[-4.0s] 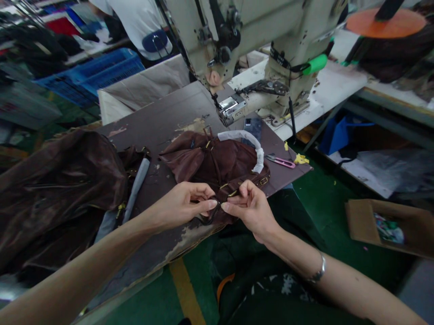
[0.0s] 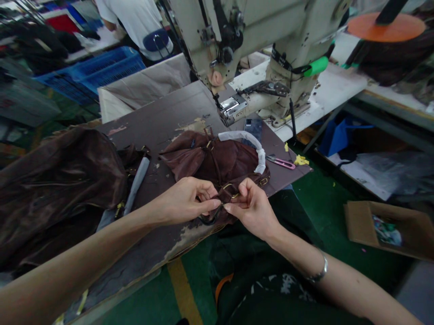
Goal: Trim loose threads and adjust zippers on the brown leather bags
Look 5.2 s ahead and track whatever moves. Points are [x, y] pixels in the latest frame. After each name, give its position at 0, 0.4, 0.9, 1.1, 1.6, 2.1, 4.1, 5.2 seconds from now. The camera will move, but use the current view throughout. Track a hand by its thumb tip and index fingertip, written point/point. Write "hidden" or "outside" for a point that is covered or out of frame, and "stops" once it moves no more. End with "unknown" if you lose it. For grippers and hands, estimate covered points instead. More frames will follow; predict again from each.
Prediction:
brown leather bag with buckles: [216, 164] [216, 164] [217, 165] [216, 166] [211, 164] [211, 164] [166, 188] [166, 188]
left hand: [222, 204]/[216, 206] [222, 201]/[215, 205] [223, 213]/[222, 200] [224, 211]/[223, 199] [216, 199]/[216, 183] [214, 200]/[214, 188] [131, 221]/[126, 223] [125, 236]/[132, 242]

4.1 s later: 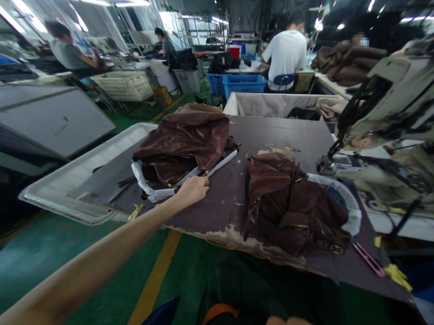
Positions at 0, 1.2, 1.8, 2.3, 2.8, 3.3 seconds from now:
thin metal needle: hidden [247, 202] [250, 218] [255, 217] [259, 216] [264, 215]
left hand: [210, 187]/[205, 186] [242, 208]/[236, 214] [257, 222]/[249, 226] [260, 232]/[263, 236] [265, 228]/[264, 234] [271, 216]/[262, 223]

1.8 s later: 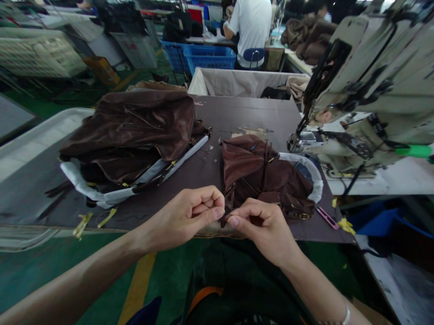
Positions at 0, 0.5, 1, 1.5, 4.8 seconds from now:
brown leather bag with zipper: [132, 135] [132, 135] [132, 135] [132, 135] [195, 181]
thin metal needle: [218, 209] [224, 206] [228, 204] [233, 202] hidden
left hand: [226, 211]/[219, 216] [229, 222]/[233, 225] [233, 217]/[234, 223] [241, 203]/[233, 211] [191, 151]/[196, 156]
right hand: [232, 220]/[227, 220] [240, 210]/[232, 202] [243, 221]/[245, 230] [243, 217]/[259, 221] [218, 193]/[220, 155]

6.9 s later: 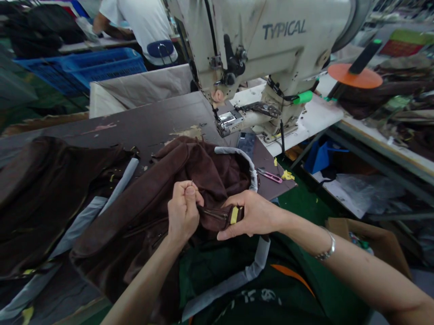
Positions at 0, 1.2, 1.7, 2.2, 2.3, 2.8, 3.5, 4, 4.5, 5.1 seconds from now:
brown leather bag with zipper: [163, 212] [151, 220] [149, 219] [146, 222] [145, 223] [143, 225] [141, 226] stops
thin metal needle: hidden hidden [176, 187] [188, 205] [191, 209] [207, 232] [207, 231] [208, 232] [207, 231] [207, 228]
left hand: [193, 187]/[196, 191] [182, 197]/[188, 202] [176, 192]/[181, 195] [178, 238]/[181, 226] [189, 245]/[192, 230] [204, 251]/[206, 240] [208, 248]/[206, 251] [204, 244]/[207, 235] [203, 245]/[207, 235] [201, 240]/[205, 230]
right hand: [221, 243]/[221, 225] [223, 221]/[240, 232] [216, 205]/[221, 230] [216, 207]/[212, 235] [217, 208]/[212, 236] [217, 211]/[216, 239] [217, 214]/[221, 241] [218, 212]/[211, 240] [216, 212]/[209, 240] [216, 214]/[208, 243]

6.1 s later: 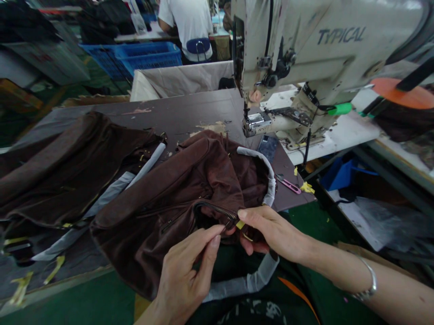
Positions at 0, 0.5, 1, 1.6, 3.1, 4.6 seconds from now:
left hand: [217, 243]/[225, 230] [217, 246]/[225, 230] [219, 248]/[227, 231] [217, 239]/[223, 229] [215, 234]/[221, 230] [223, 215]/[229, 210]
right hand: [241, 211]/[228, 236] [240, 209]/[224, 230] [240, 210]/[224, 231] [238, 211]/[226, 238] [239, 212]/[229, 239] [226, 224]/[228, 246]

